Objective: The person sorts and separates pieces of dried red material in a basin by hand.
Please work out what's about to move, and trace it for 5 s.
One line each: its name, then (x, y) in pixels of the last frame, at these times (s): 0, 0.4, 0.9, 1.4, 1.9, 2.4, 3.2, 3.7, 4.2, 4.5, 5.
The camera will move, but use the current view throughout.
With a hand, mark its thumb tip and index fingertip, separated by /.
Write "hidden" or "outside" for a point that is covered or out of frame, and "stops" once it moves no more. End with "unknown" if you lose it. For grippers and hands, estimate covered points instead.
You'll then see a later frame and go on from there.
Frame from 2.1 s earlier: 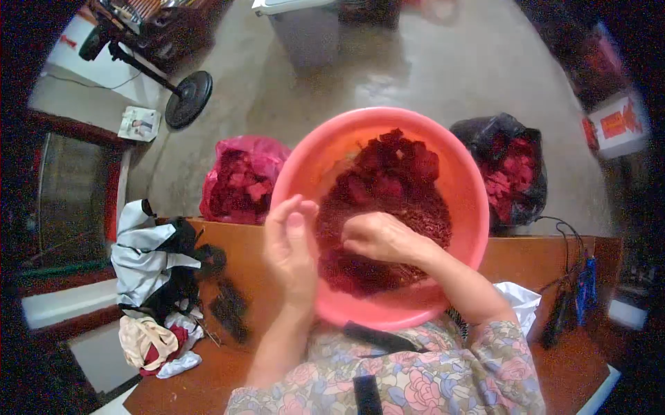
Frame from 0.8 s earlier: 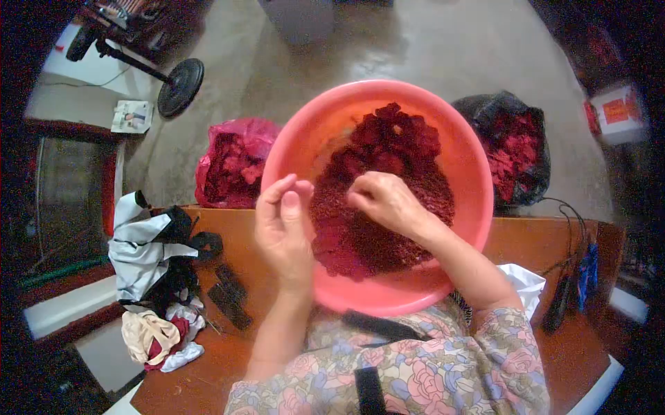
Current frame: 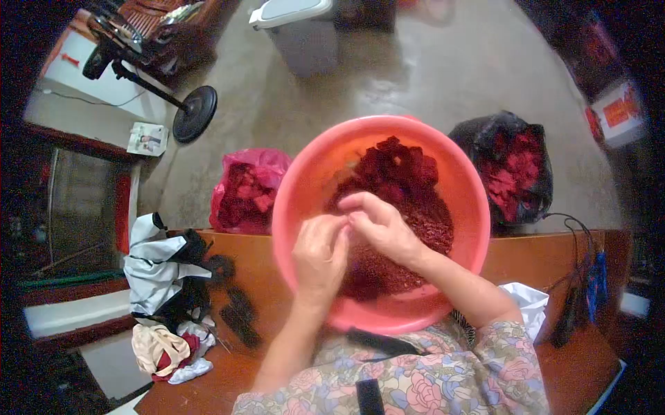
left hand: (344, 229)/(343, 220) (345, 230)/(342, 224) (344, 230)/(342, 222) (344, 230)/(343, 222) (308, 222)/(312, 213) (325, 221)/(324, 215) (341, 228)/(339, 218) (341, 228)/(340, 218) (332, 223)/(330, 215) (321, 218)/(317, 211) (326, 221)/(326, 213)
right hand: (352, 215)/(343, 204) (357, 220)/(343, 206) (352, 228)/(337, 210) (354, 223)/(338, 207) (355, 239)/(354, 237) (352, 213)/(346, 221) (352, 211)/(346, 211) (350, 217)/(347, 205) (364, 200)/(361, 186) (360, 208)/(358, 191) (358, 200)/(353, 191)

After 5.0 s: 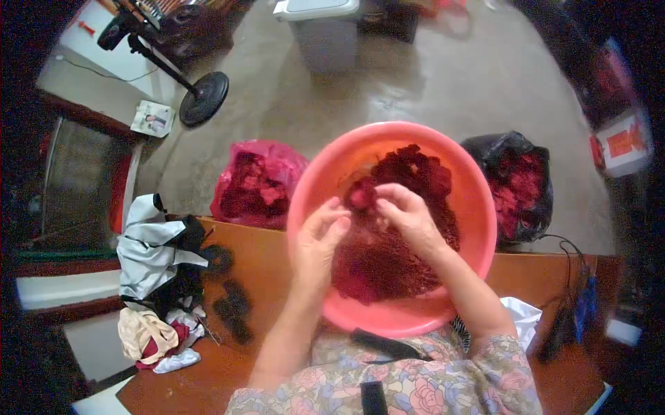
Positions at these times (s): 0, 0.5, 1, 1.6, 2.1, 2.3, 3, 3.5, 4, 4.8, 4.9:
small dried red piece: (361, 196) (360, 209) (362, 210) (361, 211) (359, 212) (356, 214) (357, 226) (359, 227) stops
left hand: (346, 220)/(345, 212) (344, 216)/(342, 213) (357, 226)/(353, 218) (357, 225)/(351, 214) (355, 228)/(355, 218) (357, 227)/(353, 221) (357, 233)/(350, 219) (356, 233)/(351, 228) (355, 237)/(354, 227) (353, 231)/(346, 227) (352, 231)/(345, 228)
right hand: (377, 202)/(373, 193) (382, 211)/(371, 183) (370, 209)/(367, 213) (369, 212)/(364, 219) (366, 217)/(362, 221) (365, 224)/(366, 219) (370, 230)/(368, 224) stops

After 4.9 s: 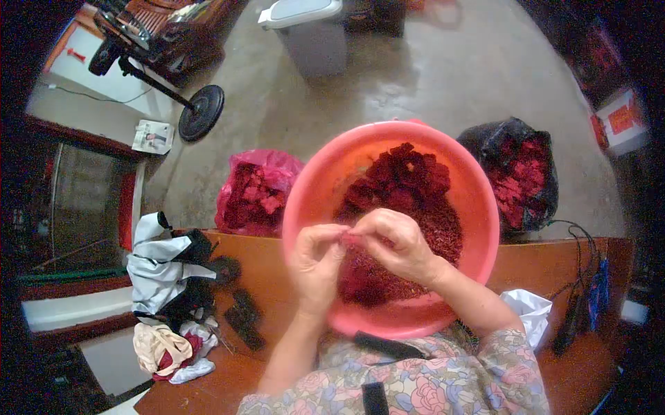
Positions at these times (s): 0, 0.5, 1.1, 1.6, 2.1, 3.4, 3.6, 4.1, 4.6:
left hand: (344, 238)/(336, 235) (349, 244)/(345, 237) (349, 242)/(342, 239) (349, 237)/(346, 229) (354, 244)/(355, 233) (353, 236)/(350, 225) (350, 235)/(349, 226) (335, 229)/(333, 219) (331, 227)/(330, 218)
right hand: (363, 240)/(359, 233) (361, 240)/(360, 231) (361, 241)/(358, 231) (362, 238)/(362, 227) (366, 232)/(369, 227) (358, 224)/(355, 236) (359, 224)/(355, 239) (362, 223)/(359, 208) (365, 213)/(355, 202)

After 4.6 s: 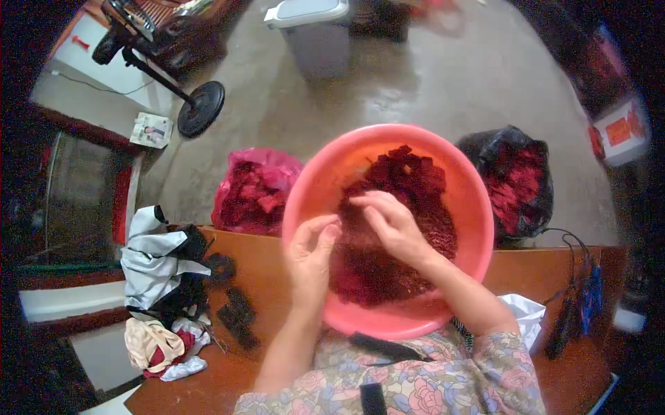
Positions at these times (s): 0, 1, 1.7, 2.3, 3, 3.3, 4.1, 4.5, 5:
small dried red piece: hidden (355, 214) (354, 219) (355, 220) (352, 218) (352, 223) (351, 238) (359, 233) hidden
left hand: (333, 226)/(332, 217) (346, 232)/(346, 224) (346, 232)/(343, 226) (353, 235)/(349, 228) (350, 234)/(347, 226) (353, 235)/(348, 230) (348, 235)/(343, 231) (354, 239)/(355, 231) (322, 227)/(315, 211)
right hand: (367, 213)/(357, 202) (364, 218)/(364, 223) (360, 223)/(359, 227) (361, 223)/(363, 231) (361, 222)/(357, 228) (359, 227)/(358, 231) (364, 241)/(365, 235) (366, 233)/(371, 225) (353, 260)/(347, 257)

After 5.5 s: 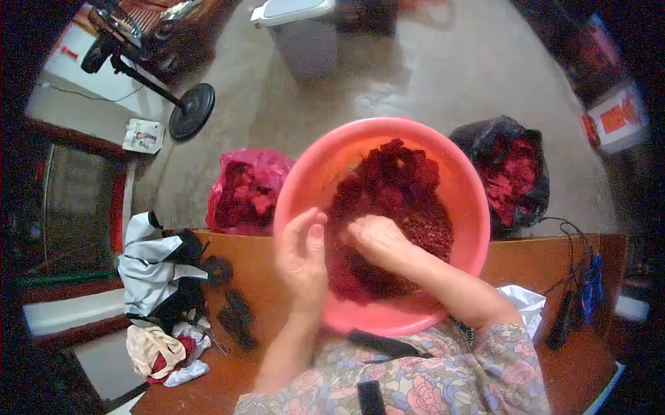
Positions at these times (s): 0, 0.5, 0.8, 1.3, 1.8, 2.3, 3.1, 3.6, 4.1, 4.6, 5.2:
small dried red piece: hidden hidden hidden hidden hidden (342, 201) (344, 211) (350, 211) (347, 212) (345, 215) (344, 217)
left hand: (316, 227)/(311, 212) (318, 225)/(315, 213) (336, 227)/(335, 219) (346, 229)/(346, 220) (339, 229)/(336, 224) (326, 222)/(325, 217) (326, 225)/(331, 221) (351, 238)/(351, 230) (336, 229)/(335, 221) (340, 226)/(335, 221) (343, 232)/(338, 228)
right hand: (356, 241)/(356, 237) (355, 234)/(354, 230) (357, 217)/(354, 216) (355, 224)/(352, 219) (356, 216)/(350, 207) (359, 208)/(353, 200) (361, 215)/(356, 206) (363, 207)/(357, 206) (357, 212)/(356, 217) (354, 214)/(357, 226) (353, 221)/(352, 228)

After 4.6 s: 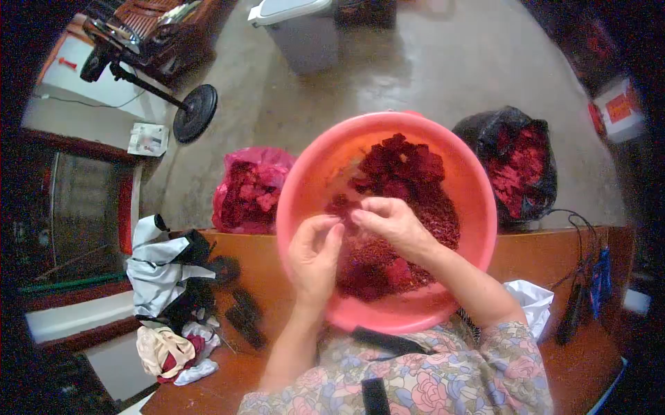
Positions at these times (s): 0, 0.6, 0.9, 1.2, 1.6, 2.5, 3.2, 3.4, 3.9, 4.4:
small dried red piece: (345, 214) (345, 216) (346, 218) (346, 218) (346, 222) (344, 223) (351, 238) (347, 243) (347, 238) (351, 232)
left hand: (340, 225)/(335, 220) (344, 231)/(339, 227) (343, 230)/(340, 226) (345, 231)/(343, 226) (348, 233)/(326, 199) (347, 232)/(335, 217) (341, 241)/(339, 234) stops
right hand: (355, 213)/(357, 224) (353, 220)/(353, 227) (357, 224)/(356, 217) (359, 226)/(357, 218) (359, 228)/(356, 219) (357, 231)/(355, 223) (358, 238)/(358, 231) stops

